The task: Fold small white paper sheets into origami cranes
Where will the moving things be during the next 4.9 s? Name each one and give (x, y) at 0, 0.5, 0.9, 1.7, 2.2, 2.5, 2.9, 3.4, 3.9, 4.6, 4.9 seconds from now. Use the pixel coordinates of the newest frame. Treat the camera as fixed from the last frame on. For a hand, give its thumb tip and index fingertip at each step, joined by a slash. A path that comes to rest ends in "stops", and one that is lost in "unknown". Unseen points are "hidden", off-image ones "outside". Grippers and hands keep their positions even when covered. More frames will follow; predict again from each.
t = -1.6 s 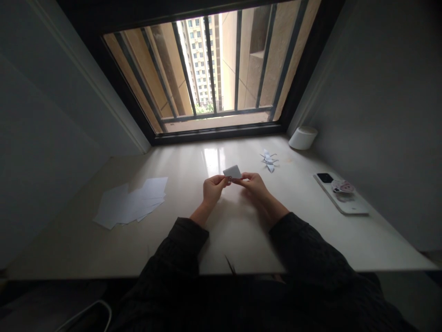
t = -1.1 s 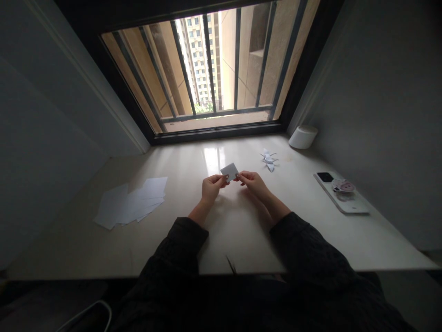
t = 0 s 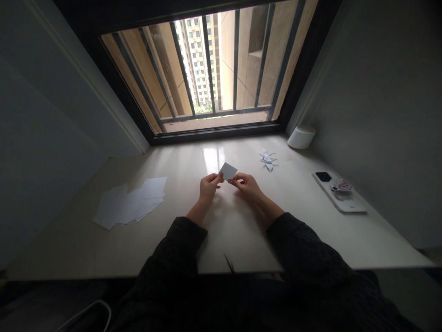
left hand: (223, 173)/(224, 180) (218, 170)/(222, 178) (222, 171)/(223, 171) (221, 175)/(219, 166) (226, 175)/(223, 163) (231, 180)/(229, 170) (231, 181)/(229, 172) (228, 178)/(229, 175) (225, 175)/(225, 173) stops
right hand: (228, 180)/(231, 184) (227, 181)/(230, 185) (229, 178)/(231, 184) (228, 185)/(232, 172) (231, 181)/(230, 170) (231, 179)/(231, 170) (232, 178)/(231, 170) (232, 176)/(231, 172) stops

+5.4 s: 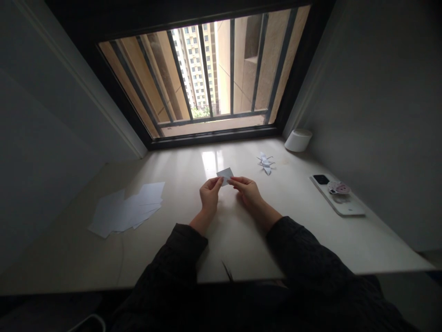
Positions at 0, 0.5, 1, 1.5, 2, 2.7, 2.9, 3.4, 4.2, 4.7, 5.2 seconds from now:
left hand: (222, 179)/(221, 178) (222, 179)/(221, 178) (223, 179)/(217, 179) (229, 183)/(219, 173) (227, 182)/(223, 179) (223, 178)/(218, 174) (221, 178)/(219, 177) (221, 180)/(215, 168) (221, 181)/(218, 172) (222, 183)/(222, 173) (229, 183)/(227, 177)
right hand: (229, 182)/(231, 179) (229, 182)/(232, 179) (231, 182)/(233, 177) (232, 183)/(233, 179) (232, 181)/(233, 177) (231, 181)/(233, 180) (230, 183)/(232, 180) (225, 192)/(222, 184) (226, 189)/(227, 179) (229, 184)/(229, 182) (233, 179)/(234, 182)

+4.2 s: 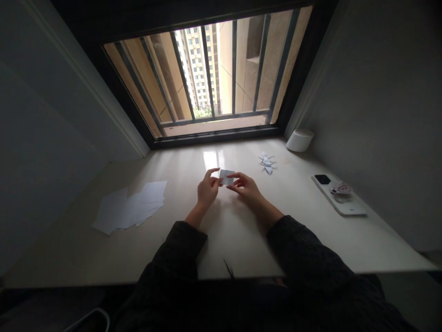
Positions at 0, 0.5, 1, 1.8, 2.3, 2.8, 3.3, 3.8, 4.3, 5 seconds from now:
left hand: (223, 179)/(220, 170) (223, 182)/(224, 172) (230, 182)/(228, 176) (225, 179)/(223, 173) (225, 179)/(223, 172) (228, 181)/(226, 172) (228, 180)/(225, 173) (228, 180)/(225, 174) stops
right hand: (228, 187)/(228, 178) (230, 183)/(230, 181) (234, 178)/(235, 181) (232, 179)/(232, 178) (233, 178)/(233, 177) (233, 178)/(234, 177) (233, 178)/(234, 177) (231, 181)/(238, 177) (233, 180)/(241, 179) (236, 177)/(245, 179)

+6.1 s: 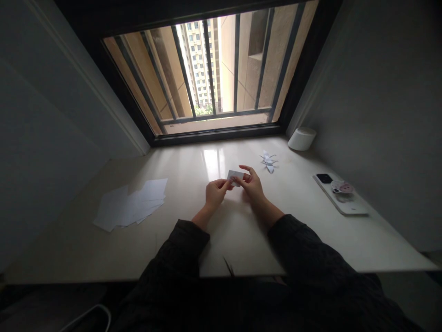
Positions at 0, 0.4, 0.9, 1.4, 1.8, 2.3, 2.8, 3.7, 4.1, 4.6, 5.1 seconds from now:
small folded white paper: (235, 177) (235, 179) (234, 178) (233, 173) (232, 175) (227, 175) (230, 173) (229, 171) stops
left hand: (232, 180)/(233, 183) (232, 180)/(234, 186) (232, 179)/(233, 184) (229, 179)/(229, 180) (228, 175)/(232, 179) (224, 174)/(226, 175) (229, 178)/(226, 168) (227, 177)/(226, 175) stops
right hand: (234, 178)/(240, 167) (238, 175)/(238, 169) (241, 172)/(238, 168) (236, 176)/(238, 172) (233, 183)/(227, 180) (231, 183)/(229, 175) (234, 179)/(234, 174) stops

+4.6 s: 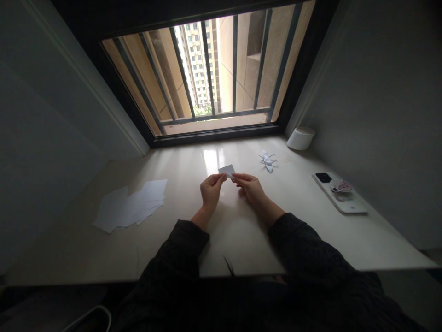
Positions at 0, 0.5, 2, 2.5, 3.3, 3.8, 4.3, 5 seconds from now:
small folded white paper: (227, 172) (226, 171) (229, 173) (225, 172) (224, 183) (227, 175) (230, 175) (231, 174)
left hand: (225, 176)/(224, 174) (225, 176)/(223, 174) (227, 177)/(217, 166) (222, 174)/(213, 168) (219, 178)/(224, 171) (221, 174)/(223, 170) (228, 180)/(225, 172) (227, 180)/(225, 175)

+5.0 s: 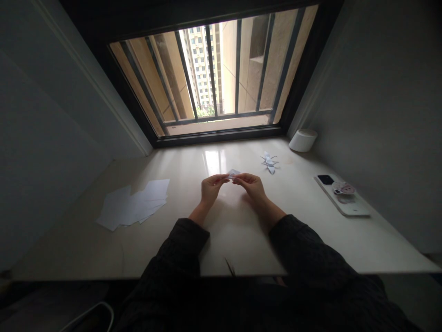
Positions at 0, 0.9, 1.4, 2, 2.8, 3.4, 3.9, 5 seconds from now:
left hand: (229, 180)/(228, 175) (229, 178)/(228, 173) (230, 178)/(229, 173) (232, 179)/(227, 171) (232, 180)/(232, 181) (231, 178)/(233, 180) (237, 181)/(237, 181) (237, 184)/(237, 186)
right hand: (234, 180)/(234, 178) (236, 177)/(237, 175) (236, 177)/(239, 175) (237, 178)/(242, 176) (237, 178)/(246, 181) (238, 176)/(246, 178) (241, 174)/(247, 176) (239, 174)/(236, 178)

